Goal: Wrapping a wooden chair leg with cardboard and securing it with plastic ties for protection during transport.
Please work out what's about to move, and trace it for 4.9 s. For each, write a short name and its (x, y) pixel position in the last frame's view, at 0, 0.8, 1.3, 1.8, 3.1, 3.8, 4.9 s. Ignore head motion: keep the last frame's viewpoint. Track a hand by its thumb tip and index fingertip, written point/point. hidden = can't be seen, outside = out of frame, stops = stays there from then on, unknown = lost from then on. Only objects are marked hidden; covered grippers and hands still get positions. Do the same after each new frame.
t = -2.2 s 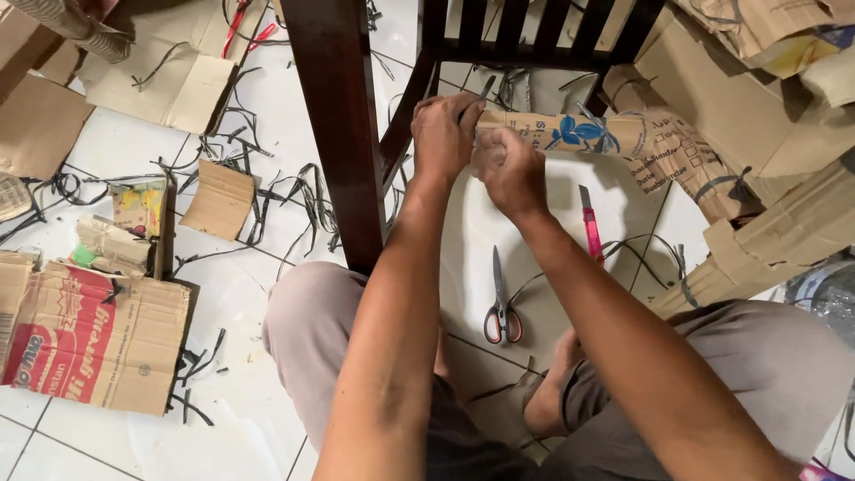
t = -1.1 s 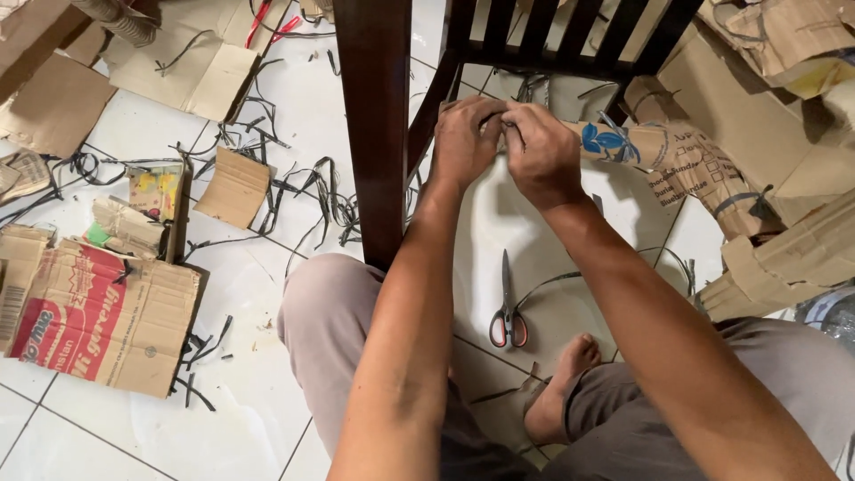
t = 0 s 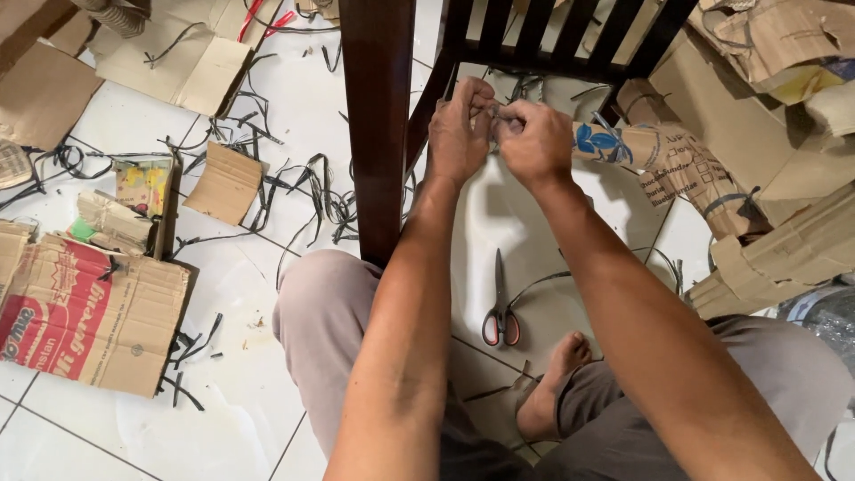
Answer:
black plastic tie: (496, 114) (502, 115) (496, 111) (503, 122) (504, 128) (508, 131) hidden
left hand: (485, 118)/(489, 97) (496, 125)/(494, 111) (491, 100)/(484, 113) (495, 99)/(489, 114) (511, 113)/(503, 131) (506, 116)/(496, 131) (494, 151)/(498, 130)
right hand: (507, 125)/(502, 112) (512, 117)/(504, 113) (503, 115)/(500, 116) (508, 126)/(508, 131) (506, 149)/(500, 151) (509, 165)/(509, 172) (627, 256)/(605, 251)

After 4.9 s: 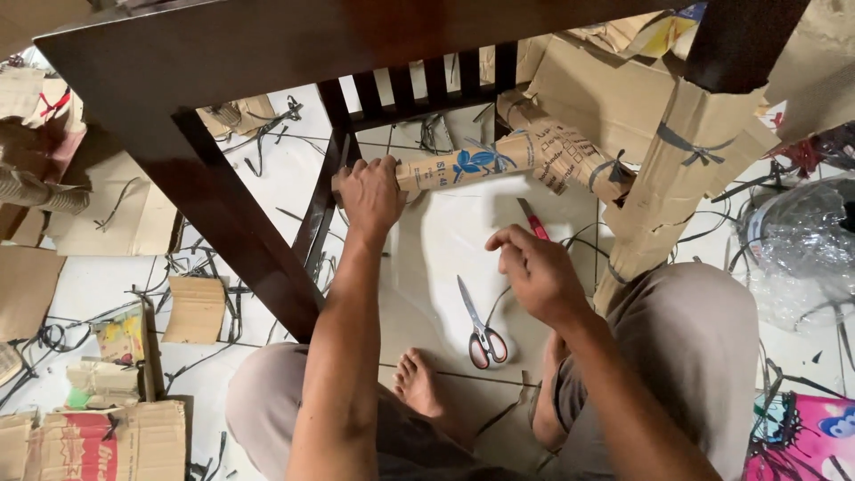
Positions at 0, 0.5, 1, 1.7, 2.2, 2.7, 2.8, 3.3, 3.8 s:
dark wooden chair: (427, 47) (429, 41) (433, 38) (455, 59) (479, 107) (477, 101) (474, 98) (466, 106) (465, 110)
left hand: (397, 191)/(392, 173) (425, 189)/(419, 172) (428, 187)/(420, 155) (286, 291)/(244, 290) (271, 310)/(313, 311) (269, 301)/(312, 285) (267, 300)/(310, 284) (266, 303)/(308, 287) (261, 305)/(306, 289)
right hand: (508, 251)/(490, 254) (577, 240)/(557, 237) (622, 185)/(682, 157) (631, 193)/(683, 182) (614, 246)/(665, 227) (541, 221)/(561, 215) (546, 203)/(558, 197) (540, 172)/(549, 175) (552, 183)/(553, 188)

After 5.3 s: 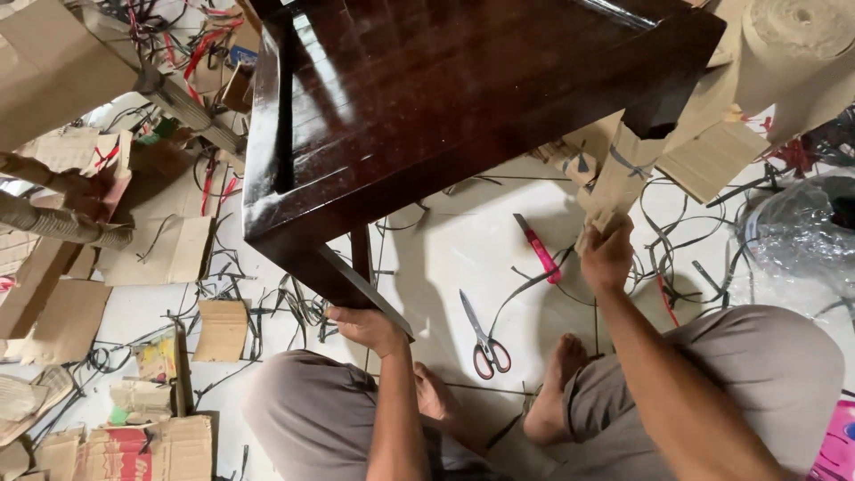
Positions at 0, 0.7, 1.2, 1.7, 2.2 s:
dark wooden chair: (461, 114) (473, 128) (477, 119) (478, 125) (468, 112)
left hand: (334, 312)/(348, 292) (405, 313)/(390, 310) (399, 313)/(395, 314) (391, 297)/(394, 276) (405, 295)/(402, 275)
right hand: (592, 227)/(617, 219) (584, 217)/(600, 210) (509, 249)/(500, 232) (562, 199)/(581, 190) (563, 173)/(579, 164)

